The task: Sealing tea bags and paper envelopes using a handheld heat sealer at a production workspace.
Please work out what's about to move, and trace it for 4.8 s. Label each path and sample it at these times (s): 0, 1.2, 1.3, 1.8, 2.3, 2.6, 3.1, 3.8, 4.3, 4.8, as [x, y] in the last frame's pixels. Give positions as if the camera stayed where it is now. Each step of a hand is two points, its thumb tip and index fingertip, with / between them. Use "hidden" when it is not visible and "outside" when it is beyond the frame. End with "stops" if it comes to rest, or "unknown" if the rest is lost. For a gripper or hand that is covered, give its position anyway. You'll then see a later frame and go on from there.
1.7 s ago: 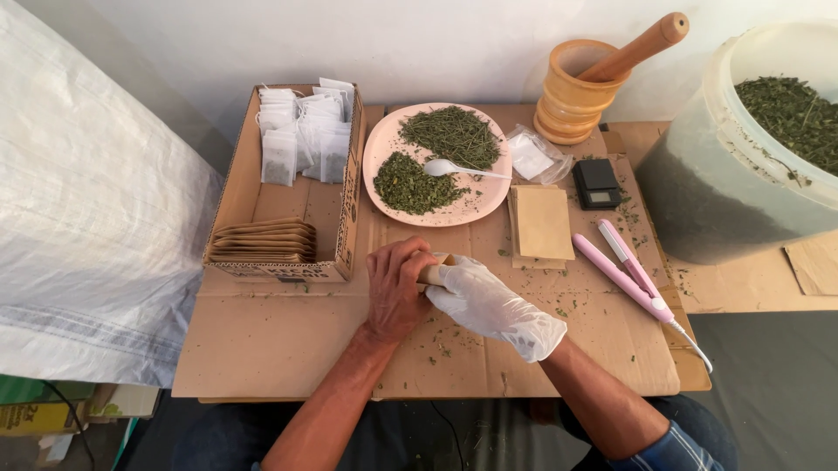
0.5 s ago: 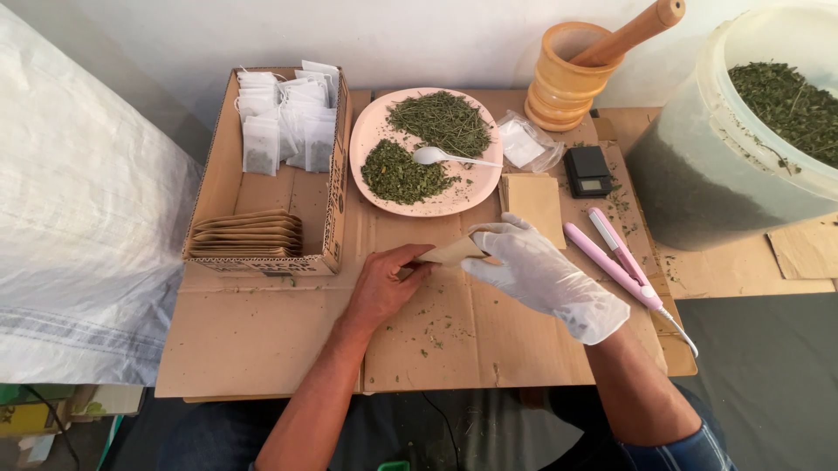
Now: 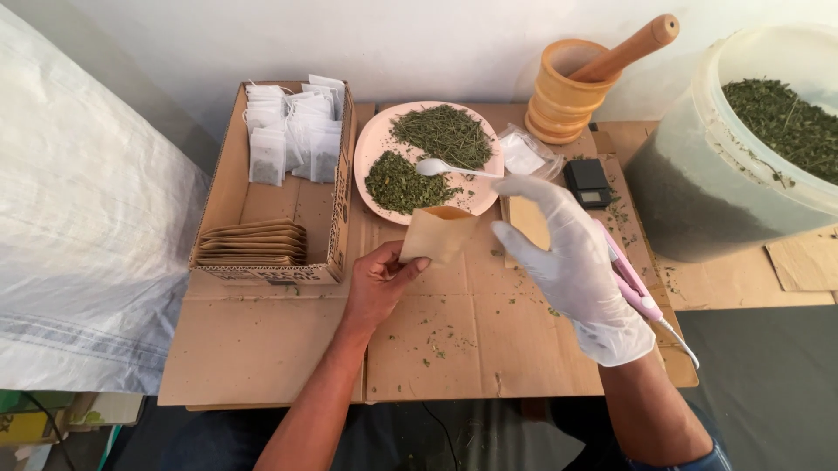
brown paper envelope: [437, 235] [428, 289] [431, 295] [428, 302] [424, 295] [427, 302] [437, 295] [433, 309] [438, 298] [447, 300]
left hand: [427, 263]/[423, 247] [416, 262]/[419, 268] [427, 264]/[427, 272] [418, 254]/[425, 263] [418, 266]/[416, 275] [421, 261]/[425, 261] [411, 261]/[403, 251] [415, 260]/[418, 256] [413, 274]/[424, 275] [426, 274]/[446, 281]
right hand: [487, 226]/[495, 182] [444, 264]/[451, 257] [441, 272]/[444, 253] [434, 278]/[442, 269] [436, 272]/[437, 262] [441, 265]/[442, 264] [431, 265]/[426, 247] [447, 261]/[431, 259] [456, 267]/[445, 254] [455, 269]/[457, 274]

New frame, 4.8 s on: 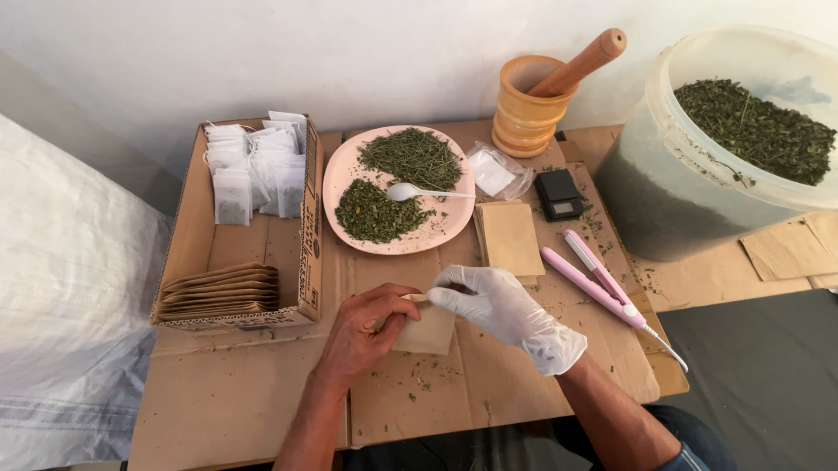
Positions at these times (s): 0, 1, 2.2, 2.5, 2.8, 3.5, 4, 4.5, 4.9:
brown paper envelope: [426, 328] [423, 335] [411, 329] [410, 299] [406, 293] [417, 287] [428, 299] [432, 311] [433, 311]
pink handheld heat sealer: [597, 284] [597, 284] [597, 284] [597, 284] [588, 274] [613, 269] [490, 312] [479, 300] [475, 300]
left hand: [401, 304]/[422, 310] [396, 310]/[409, 320] [397, 302]/[396, 278] [414, 325]/[412, 311] [412, 314]/[404, 301] [416, 308]/[421, 280] [441, 328]/[440, 311] stops
right hand: [431, 295]/[435, 300] [435, 298]/[444, 309] [433, 287]/[429, 289] [485, 273]/[491, 237] [587, 298]/[628, 265] [609, 291]/[618, 262] [479, 340]/[484, 287] [473, 318]/[474, 285] [472, 317]/[471, 286]

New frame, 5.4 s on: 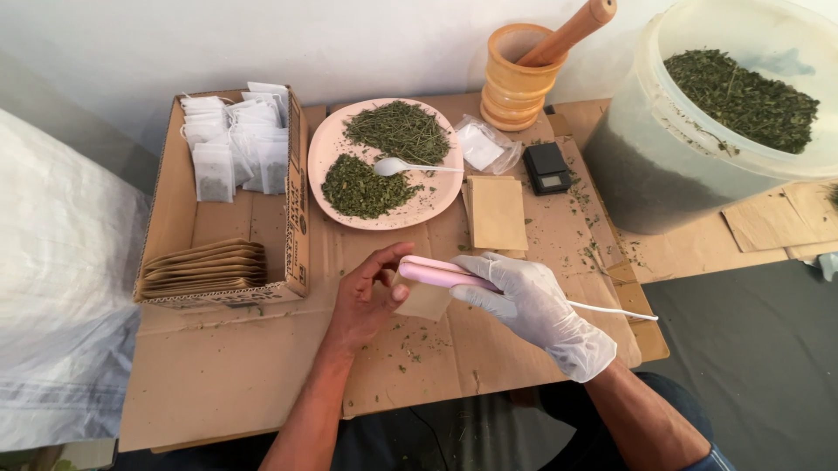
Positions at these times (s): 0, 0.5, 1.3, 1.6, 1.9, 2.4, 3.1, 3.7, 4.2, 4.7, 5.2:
brown paper envelope: [424, 297] [419, 303] [411, 306] stops
pink handheld heat sealer: [458, 277] [450, 279] [442, 276] stops
left hand: [407, 291]/[406, 248] [412, 283]/[412, 260] [404, 272]/[405, 265] [403, 273]/[404, 265] stops
right hand: [454, 291]/[455, 262] [449, 296]/[447, 264] [437, 287]/[436, 265] stops

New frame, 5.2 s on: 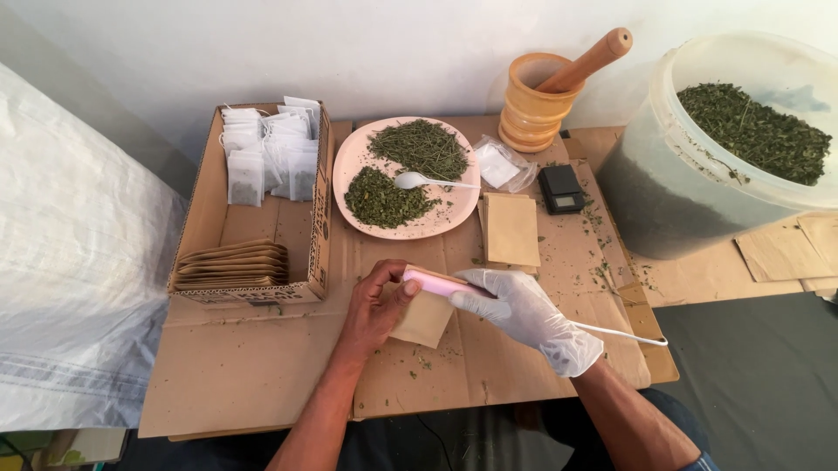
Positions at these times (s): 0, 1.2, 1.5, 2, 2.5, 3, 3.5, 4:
brown paper envelope: [424, 317] [421, 314] [422, 311] [433, 299] [438, 286] [422, 306] stops
left hand: [414, 284]/[418, 277] [414, 283]/[417, 273] [414, 283]/[418, 270] [419, 284]/[425, 264] [419, 280]/[426, 255] [407, 285]/[414, 259] stops
right hand: [449, 299]/[452, 280] [448, 298]/[450, 275] [449, 298]/[450, 274] [455, 293]/[456, 268] [461, 286]/[460, 262] [449, 290]/[450, 263] stops

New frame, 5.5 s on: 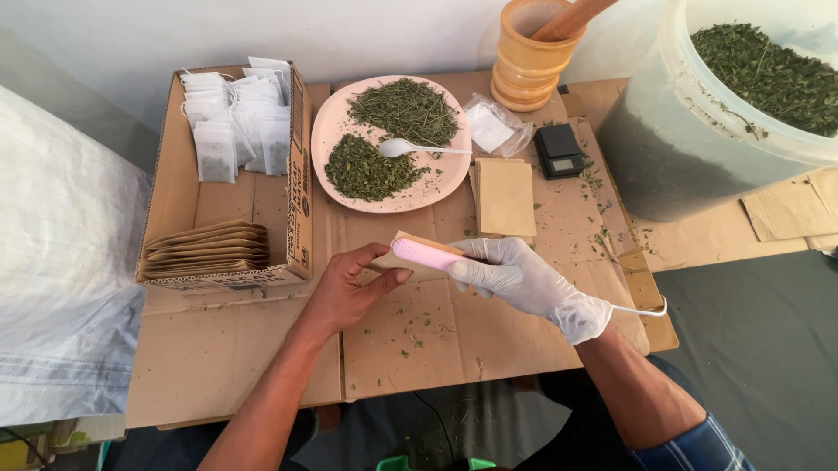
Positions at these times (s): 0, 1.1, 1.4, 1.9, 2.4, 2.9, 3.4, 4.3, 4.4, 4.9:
brown paper envelope: [397, 259] [414, 264] [415, 266] [413, 272] [407, 290] [411, 288] [407, 290] [413, 278] [415, 272] [423, 265]
pink handheld heat sealer: [445, 259] [456, 242] [454, 238] [451, 239] [434, 254] [433, 253] [428, 252] [429, 244] stops
left hand: [404, 274]/[401, 265] [417, 277]/[416, 275] [418, 274]/[419, 275] [385, 245]/[402, 210] [401, 270]/[402, 237] [399, 262]/[404, 233] [395, 262]/[403, 234] [401, 245]/[412, 223] [404, 240]/[414, 219] [410, 239]/[416, 216]
right hand: [445, 268]/[435, 260] [450, 255]/[452, 232] [453, 254]/[456, 225] [453, 255]/[454, 226] [439, 270]/[439, 245] [440, 266]/[440, 241] [439, 265]/[439, 239] [441, 253]/[444, 229] [443, 252]/[445, 226] [448, 250]/[451, 221]

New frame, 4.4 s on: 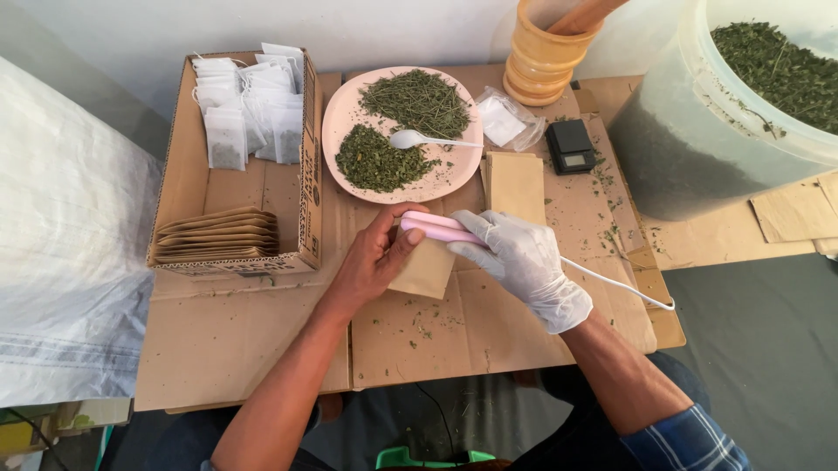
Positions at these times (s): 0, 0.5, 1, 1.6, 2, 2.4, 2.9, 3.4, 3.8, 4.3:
brown paper envelope: [426, 266] [434, 258] [429, 260] [433, 244] [436, 243] [427, 234] [428, 217] [428, 218] [413, 208] [387, 202]
pink handheld heat sealer: [453, 232] [455, 231] [441, 233] [451, 241] [438, 246] [459, 261] [584, 221] [571, 222] [571, 233] [571, 233]
left hand: [416, 233]/[426, 212] [422, 232]/[428, 209] [420, 230]/[427, 212] [423, 231]/[429, 223] [420, 224]/[435, 226] [414, 219]/[426, 221] [406, 209]/[413, 215] [407, 211]/[413, 212] [390, 203]/[397, 198] [367, 210]/[376, 202]
right hand: [454, 246]/[457, 220] [459, 245]/[462, 216] [453, 244]/[458, 215] [465, 238]/[471, 209] [470, 235]/[478, 206] [499, 243]/[510, 200] [578, 230]/[606, 204] [564, 233]/[596, 209] [524, 229]/[528, 204] [434, 203]/[432, 199]

